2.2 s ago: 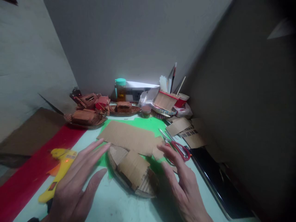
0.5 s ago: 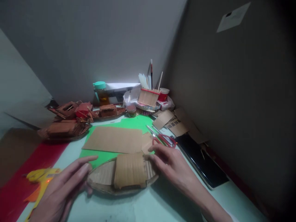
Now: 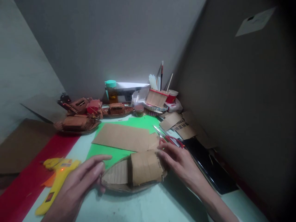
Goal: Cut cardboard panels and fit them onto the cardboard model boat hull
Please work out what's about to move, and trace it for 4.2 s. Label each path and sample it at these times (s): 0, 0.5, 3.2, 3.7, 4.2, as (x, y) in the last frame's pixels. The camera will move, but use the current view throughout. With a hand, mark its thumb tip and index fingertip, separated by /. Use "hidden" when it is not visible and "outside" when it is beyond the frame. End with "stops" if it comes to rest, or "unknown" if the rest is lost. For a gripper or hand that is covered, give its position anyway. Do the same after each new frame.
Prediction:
cardboard model boat hull: (133, 176) (131, 183) (135, 171) (130, 170) (124, 169)
curved cardboard canopy panel: (146, 168) (145, 173) (136, 167) (130, 167) (124, 166)
left hand: (100, 162)/(105, 157) (113, 170)/(115, 169) (113, 168)/(118, 166) unknown

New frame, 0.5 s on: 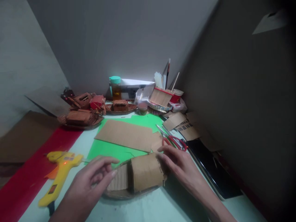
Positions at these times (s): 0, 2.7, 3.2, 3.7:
cardboard model boat hull: (133, 181) (137, 169) (133, 168) (127, 167)
curved cardboard canopy panel: (147, 172) (139, 165) (133, 164) (127, 163)

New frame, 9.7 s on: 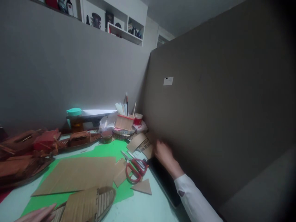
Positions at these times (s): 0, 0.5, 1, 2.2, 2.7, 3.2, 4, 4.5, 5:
cardboard model boat hull: hidden hidden outside hidden hidden hidden (67, 221) stops
long corrugated cardboard strip: hidden hidden hidden hidden (160, 116) (86, 221) outside outside outside

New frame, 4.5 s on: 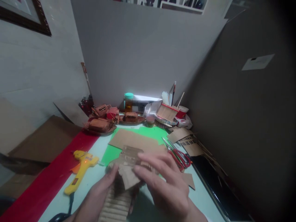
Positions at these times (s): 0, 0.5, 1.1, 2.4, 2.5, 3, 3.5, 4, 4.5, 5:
long corrugated cardboard strip: (123, 188) (122, 183) (117, 188) (147, 184) (144, 185) (138, 216) (134, 212) (172, 173) (169, 167) (169, 174)
right hand: (146, 175)/(134, 169) (132, 207)/(122, 199) (118, 204)/(115, 200) (193, 182)/(191, 182) (192, 181)/(191, 179) (165, 220)/(162, 196) outside/(133, 176) (158, 174)/(159, 147) (161, 174)/(160, 148) (170, 190)/(161, 152)

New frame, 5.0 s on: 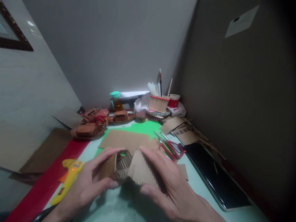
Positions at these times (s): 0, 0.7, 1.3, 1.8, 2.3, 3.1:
curved cardboard canopy panel: (108, 169) (118, 180) (121, 188) (118, 180) (116, 175) (112, 176)
long corrugated cardboard strip: (143, 171) (138, 177) (140, 183) (135, 176) (130, 170) (151, 181)
left hand: (120, 177)/(123, 151) (126, 187)/(127, 156) (134, 193)/(137, 162) unknown
right hand: (140, 190)/(139, 149) (135, 192)/(131, 153) (136, 199)/(132, 156) unknown

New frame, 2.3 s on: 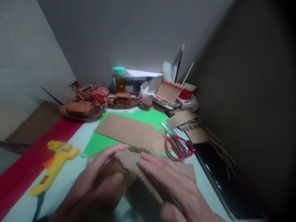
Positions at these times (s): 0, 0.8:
curved cardboard canopy panel: (118, 176) (110, 175)
long corrugated cardboard strip: (140, 174) (170, 195)
left hand: (122, 162)/(123, 149) (119, 156)/(123, 151)
right hand: (152, 208)/(139, 161) (157, 187)/(147, 158)

